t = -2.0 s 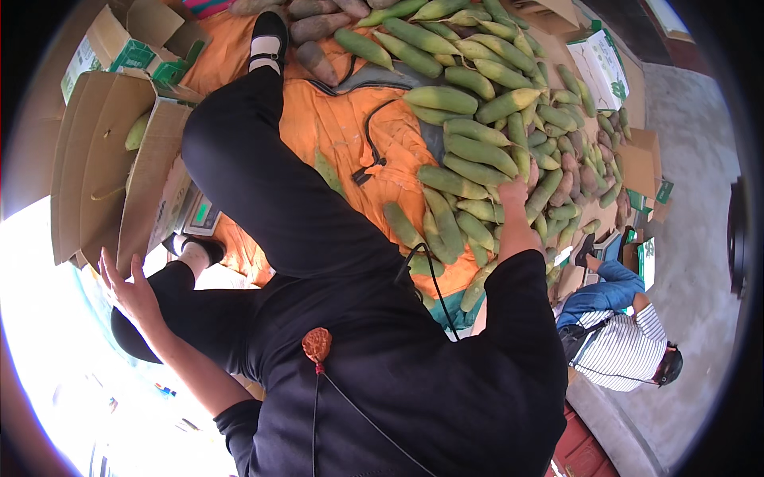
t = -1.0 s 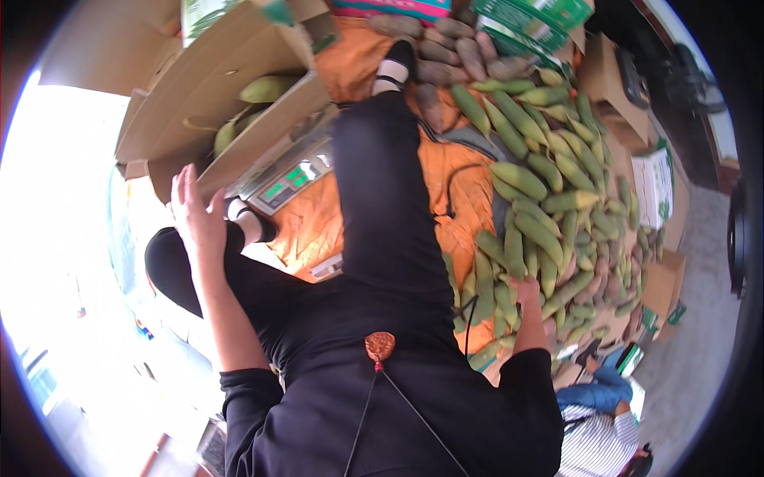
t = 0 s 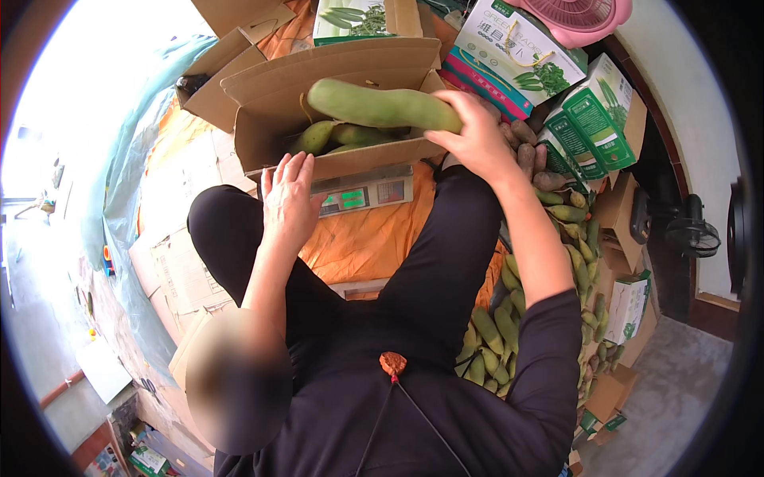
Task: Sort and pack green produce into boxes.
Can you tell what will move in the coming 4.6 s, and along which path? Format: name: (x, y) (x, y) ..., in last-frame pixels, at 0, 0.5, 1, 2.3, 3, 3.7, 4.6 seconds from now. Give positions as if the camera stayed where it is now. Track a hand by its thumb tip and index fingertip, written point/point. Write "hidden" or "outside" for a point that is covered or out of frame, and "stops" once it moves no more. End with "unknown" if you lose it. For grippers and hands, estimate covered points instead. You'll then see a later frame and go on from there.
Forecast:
open cardboard produce box with rope handles: (334, 113) (334, 113) (334, 113) (318, 109) (174, 227) (209, 316) (190, 293)
long green radish: (384, 106) (339, 141) (339, 141) (313, 133) (192, 234) (217, 311) hidden
right hand: (432, 132)/(438, 99) (473, 136)/(474, 117) (508, 146)/(508, 133) (421, 82)/(428, 86) (218, 178)/(231, 167) (220, 123)/(231, 120) (447, 85)/(447, 88)

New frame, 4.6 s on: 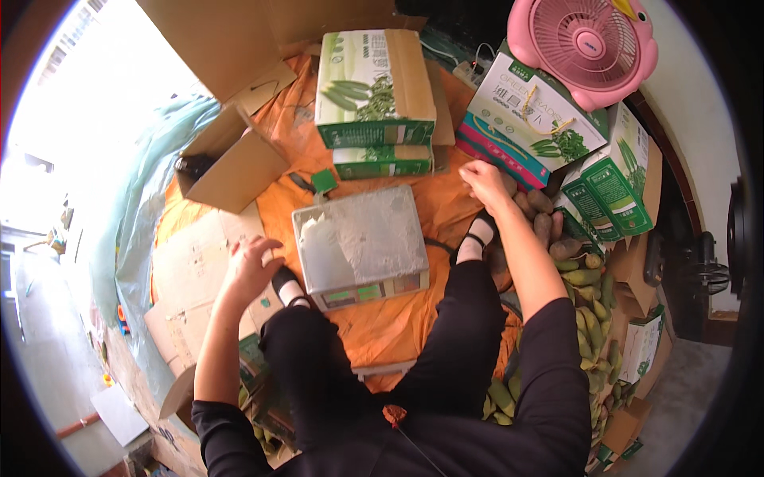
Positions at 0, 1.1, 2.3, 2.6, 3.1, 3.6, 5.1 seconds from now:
green and white cardboard produce box: (615, 176) (615, 176) (618, 174) (620, 193) (636, 246) (465, 179) (345, 215)
left hand: (280, 261)/(277, 250) (244, 295)/(244, 284) (261, 260)/(264, 249) (263, 271)/(265, 256) (260, 319)/(264, 303) (324, 372)/(324, 361) (314, 274)/(320, 265)
right hand: (459, 170)/(459, 172) (392, 115)/(398, 116) (631, 209)/(632, 217) (632, 216)/(629, 214) (631, 287)/(633, 275) (525, 297)/(529, 280) (501, 352)/(498, 347)

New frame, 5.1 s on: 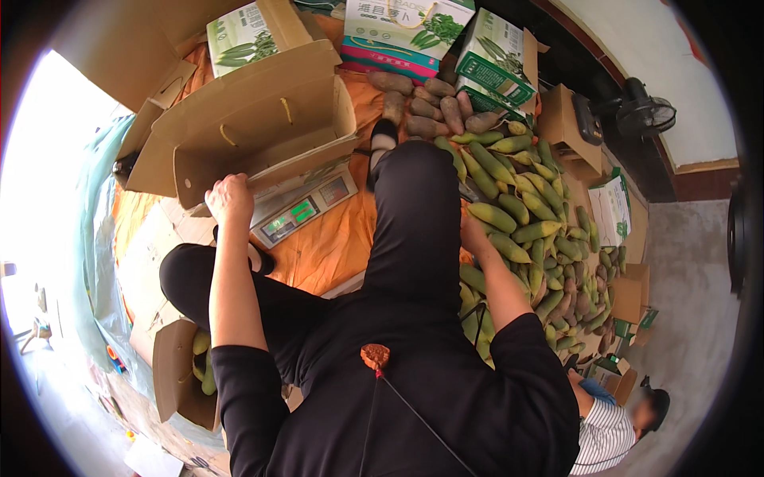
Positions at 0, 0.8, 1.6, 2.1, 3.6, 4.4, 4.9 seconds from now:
green and white cardboard produce box: (251, 131) (250, 136) (251, 137) (255, 140) (252, 154) (255, 138) (242, 141)
slender green radish: (509, 247) (509, 247) (509, 247) (493, 227) (274, 145) hidden hidden
left hand: (240, 191)/(244, 183) (242, 200)/(234, 193) (244, 203)/(240, 197) (260, 200)/(255, 196) (259, 200)/(256, 197) (251, 200)/(242, 191) (236, 207)/(228, 200)
right hand: (452, 226)/(449, 223) (445, 256)/(447, 256) (490, 277)/(490, 261) (483, 257)/(490, 240) (279, 157)/(263, 141) (471, 200)/(473, 193) (465, 293)/(471, 290)

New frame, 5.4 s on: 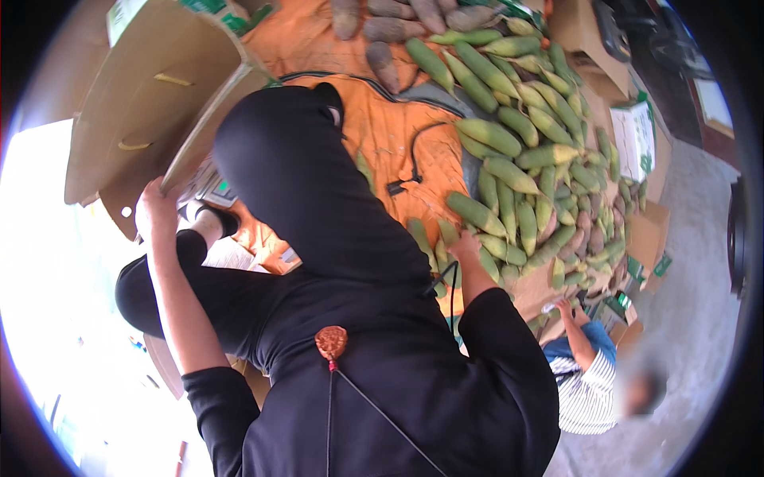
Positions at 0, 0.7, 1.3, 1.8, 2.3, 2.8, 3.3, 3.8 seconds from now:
green radish with long root: (450, 235) (414, 123) (160, 108) hidden hidden hidden hidden (229, 128)
dark green radish: (475, 213) (475, 213) (475, 213) (475, 213) (475, 213) (477, 216) (470, 216) (457, 181)
left hand: (172, 190)/(166, 180) (192, 187)/(190, 177) (188, 183)/(192, 178) (183, 183)/(178, 170) (181, 184)/(172, 174) (180, 183)/(174, 179) (183, 187)/(178, 182) (190, 189)/(190, 179)
right hand: (446, 249)/(466, 233) (439, 130)/(450, 105) (189, 106)/(167, 84) (358, 32)/(360, 12) (466, 206)/(472, 203) (480, 244)/(501, 219) (473, 231)/(489, 207) (461, 207)/(475, 184)

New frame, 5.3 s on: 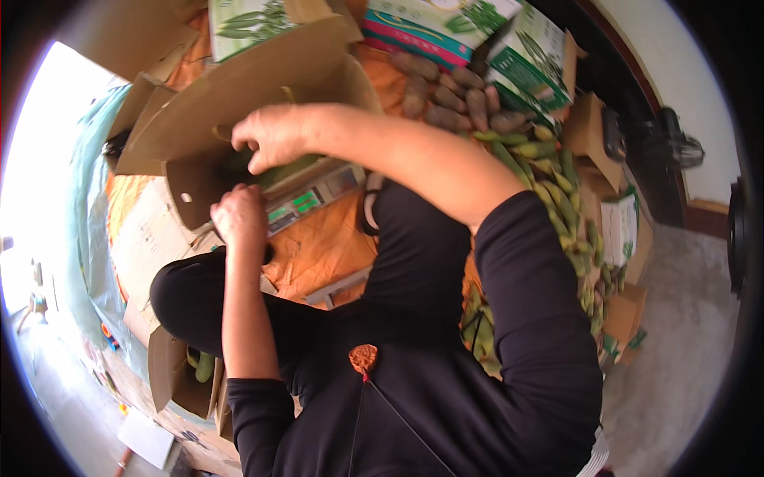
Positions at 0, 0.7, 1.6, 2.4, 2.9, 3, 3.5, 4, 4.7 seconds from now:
plump green radish: (503, 220) (503, 220) (501, 226) (463, 84) (288, 123) (289, 130) (304, 129) stops
left hand: (254, 199)/(256, 202) (236, 202)/(230, 193) (247, 209)/(247, 203) (251, 203)/(252, 199) (255, 205)/(258, 200) (256, 203)/(257, 198) (253, 201)/(247, 192) (243, 194)/(236, 187) (234, 207)/(225, 180)
right hand: (254, 171)/(239, 149) (509, 232)/(514, 225) (490, 224)/(486, 212) (482, 99)/(505, 55) (292, 135)/(268, 113) (293, 138)/(270, 120) (399, 90)/(393, 66) (468, 258)/(471, 247) (436, 306)/(440, 295)

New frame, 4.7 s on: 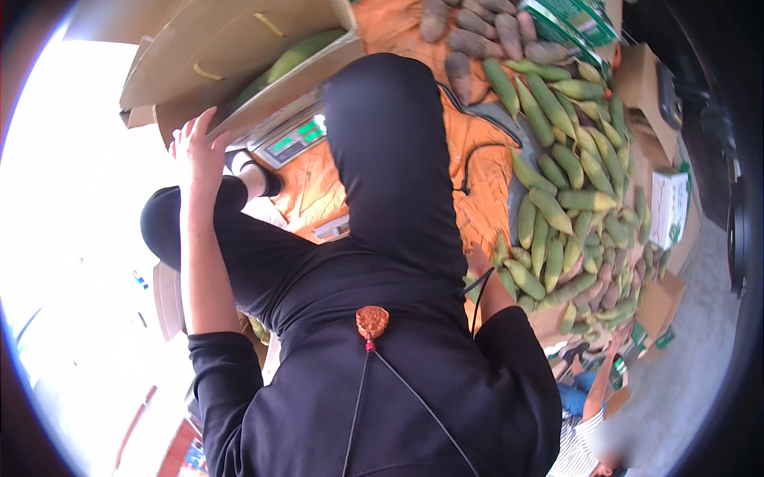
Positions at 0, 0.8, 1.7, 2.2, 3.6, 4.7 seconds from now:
tapered pale green radish: hidden (495, 207) (242, 53) (252, 97) stops
left hand: (221, 136)/(211, 112) (244, 168)/(212, 129) (250, 165)/(214, 129) (250, 166)/(215, 130) (231, 162)/(205, 129) (252, 163)/(225, 126)
right hand: (461, 252)/(468, 242) (518, 194)/(512, 200) outside/(239, 3) (249, 10)/outside (487, 217)/(487, 214) (476, 199)/(480, 196)

